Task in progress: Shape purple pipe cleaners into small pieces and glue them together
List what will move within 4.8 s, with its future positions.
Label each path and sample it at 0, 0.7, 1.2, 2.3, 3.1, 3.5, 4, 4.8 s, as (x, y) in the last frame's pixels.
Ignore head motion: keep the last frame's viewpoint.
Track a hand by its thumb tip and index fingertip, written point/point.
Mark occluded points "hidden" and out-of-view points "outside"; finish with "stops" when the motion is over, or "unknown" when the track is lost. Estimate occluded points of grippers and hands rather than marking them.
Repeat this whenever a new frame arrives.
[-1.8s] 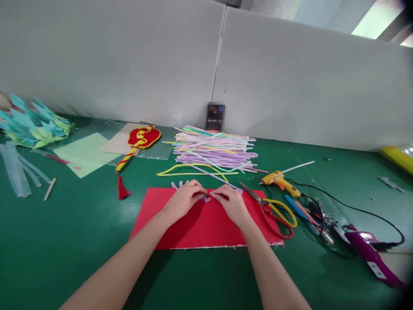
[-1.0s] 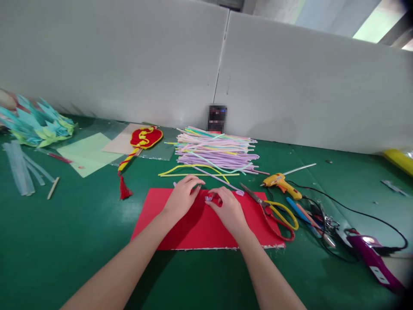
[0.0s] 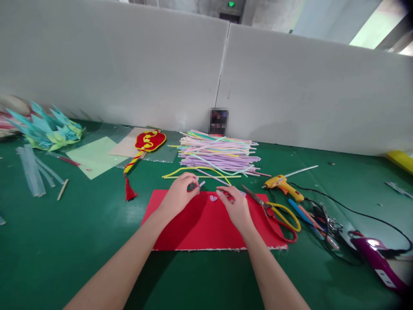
scissors with red and yellow handles: (272, 212) (272, 212) (272, 212) (249, 228) (247, 230) (246, 231) stops
bent purple pipe cleaner length: (196, 186) (215, 197) (207, 188) (215, 195) (214, 197) stops
left hand: (198, 188)/(199, 189) (219, 203)/(218, 204) (211, 192)/(213, 193) (219, 191)/(215, 199) (221, 195)/(212, 201) (223, 196)/(213, 200) stops
right hand: (220, 192)/(216, 189) (224, 191)/(222, 192) (276, 220)/(275, 211) (239, 235)/(249, 235) (241, 237)/(250, 237) (240, 240)/(252, 242) (235, 241)/(250, 242) (234, 236)/(247, 244)

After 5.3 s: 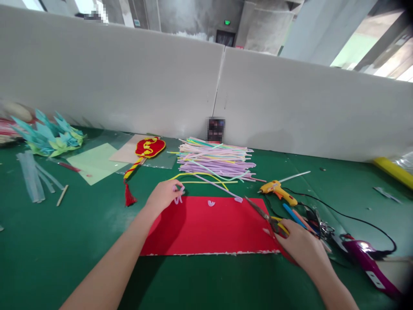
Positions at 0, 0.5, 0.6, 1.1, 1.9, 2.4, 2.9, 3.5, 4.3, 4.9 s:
short purple pipe cleaner piece: hidden hidden hidden hidden (213, 202) (213, 204) (215, 206) (213, 208) (213, 216) (213, 212)
left hand: (184, 192)/(184, 190) (200, 202)/(205, 200) (200, 203)/(205, 199) (200, 203)/(205, 198) (210, 199)/(212, 201) (208, 201)/(205, 197) (211, 205)/(208, 201) (213, 207)/(210, 207) (215, 214)/(213, 216) (214, 209)/(212, 212)
right hand: (273, 228)/(277, 227) (274, 212)/(272, 213) (251, 199)/(249, 201) (223, 169)/(222, 170) (221, 202)/(219, 202) (217, 207)/(216, 205) (219, 208)/(218, 206) (219, 208)/(218, 210) (216, 214)/(217, 215) (217, 212)/(217, 211)

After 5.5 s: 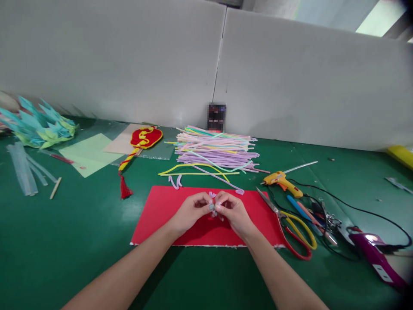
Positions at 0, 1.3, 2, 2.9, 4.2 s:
short purple pipe cleaner piece: (213, 208) (214, 197) (212, 202) (212, 200) hidden
left hand: (215, 205)/(212, 209) (210, 195)/(212, 195) (210, 198)/(214, 198) (207, 196)/(210, 197) (217, 218)/(217, 200)
right hand: (216, 208)/(218, 207) (219, 196)/(219, 194) (218, 199)/(215, 197) stops

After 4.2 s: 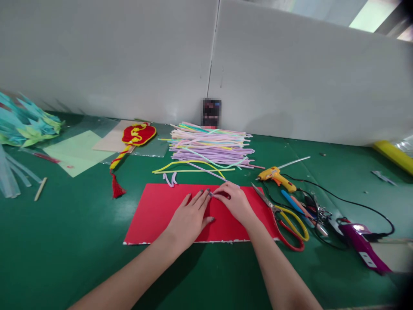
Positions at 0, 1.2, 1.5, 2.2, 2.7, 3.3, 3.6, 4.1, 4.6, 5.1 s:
left hand: (213, 215)/(213, 197) (205, 198)/(211, 194) (204, 198)/(211, 192) (203, 197)/(207, 188) (203, 195)/(207, 189) (204, 194)/(206, 193) stops
right hand: (215, 194)/(214, 194) (214, 194)/(214, 195) (217, 192)/(213, 193) (223, 201)/(214, 191) (217, 207)/(209, 193) (218, 207)/(209, 194) (217, 207)/(209, 193) (217, 206)/(209, 193) (216, 207)/(208, 194) (217, 190)/(210, 190)

